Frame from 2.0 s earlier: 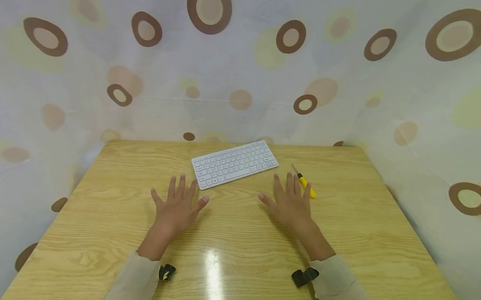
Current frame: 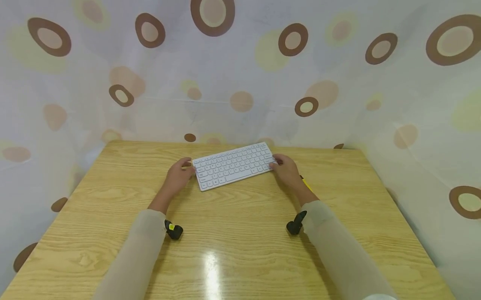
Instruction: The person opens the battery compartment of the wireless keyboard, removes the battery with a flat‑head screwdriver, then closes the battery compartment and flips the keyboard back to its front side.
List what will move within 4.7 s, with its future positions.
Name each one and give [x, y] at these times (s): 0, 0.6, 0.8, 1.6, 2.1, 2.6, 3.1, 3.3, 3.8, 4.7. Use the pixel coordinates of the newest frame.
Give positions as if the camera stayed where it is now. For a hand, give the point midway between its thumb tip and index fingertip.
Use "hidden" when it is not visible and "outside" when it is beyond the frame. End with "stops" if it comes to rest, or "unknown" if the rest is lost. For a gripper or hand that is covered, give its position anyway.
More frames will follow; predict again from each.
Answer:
white wireless keyboard: [235, 166] [235, 166] [235, 166] [234, 174] [238, 182] [243, 190] [243, 192] [243, 192] [242, 191] [235, 174]
left hand: [200, 162] [201, 164] [201, 163] [200, 166] [203, 170] [206, 176] [207, 176] [207, 176] [206, 173] [207, 144]
right hand: [276, 159] [276, 159] [276, 160] [279, 176] [284, 187] [290, 197] [292, 200] [291, 201] [290, 200] [278, 199]

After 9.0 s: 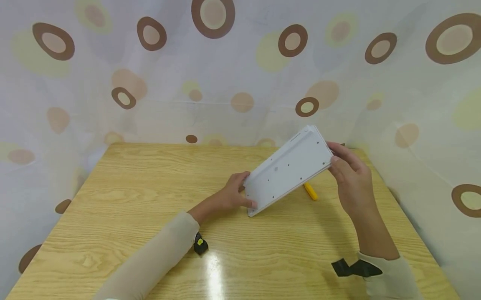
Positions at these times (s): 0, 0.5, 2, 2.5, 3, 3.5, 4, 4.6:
white wireless keyboard: [286, 171] [287, 171] [247, 193] [243, 198] stops
left hand: [258, 186] [261, 188] [220, 192] [218, 194] [218, 193] [234, 179] [263, 178] [274, 181]
right hand: [331, 150] [331, 152] [294, 195] [290, 203] [289, 205] [288, 185] [284, 181] [283, 180]

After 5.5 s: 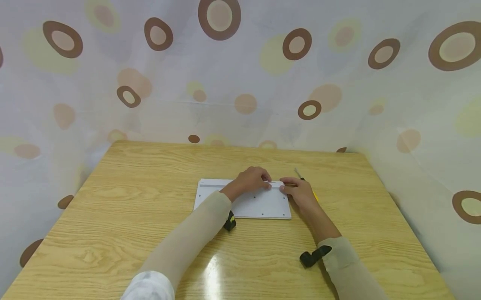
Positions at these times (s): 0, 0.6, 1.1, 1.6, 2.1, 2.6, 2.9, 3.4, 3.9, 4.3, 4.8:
small white battery cover: [273, 184] [272, 183] [263, 176] [230, 169] [203, 171] stops
left hand: [275, 183] [274, 181] [266, 173] [234, 167] [209, 168] [206, 169] [209, 167] [228, 169] [248, 175] [259, 179] [264, 182]

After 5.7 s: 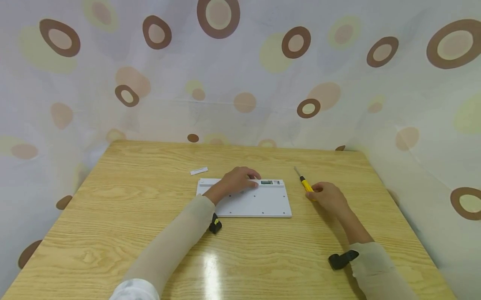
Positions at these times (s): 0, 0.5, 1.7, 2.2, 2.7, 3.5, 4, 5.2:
yellow-handled screwdriver: [306, 184] [306, 184] [310, 170] [292, 169] [284, 169] [296, 177] [295, 179] [296, 183]
right hand: [312, 189] [315, 188] [321, 159] [304, 156] [292, 156] [310, 168] [309, 175] [307, 180]

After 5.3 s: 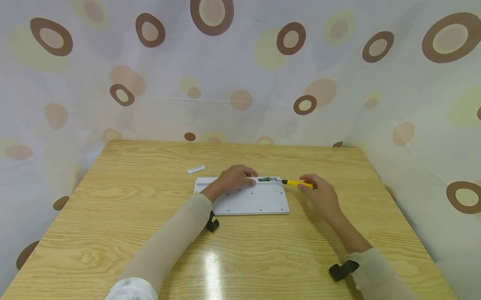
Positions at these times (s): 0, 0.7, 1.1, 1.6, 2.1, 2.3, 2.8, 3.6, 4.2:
yellow-handled screwdriver: [292, 182] [289, 189] [307, 187] [321, 191] stops
right hand: [303, 181] [299, 191] [315, 189] [326, 194] [324, 196] [324, 194] [315, 179] [283, 177] [281, 178]

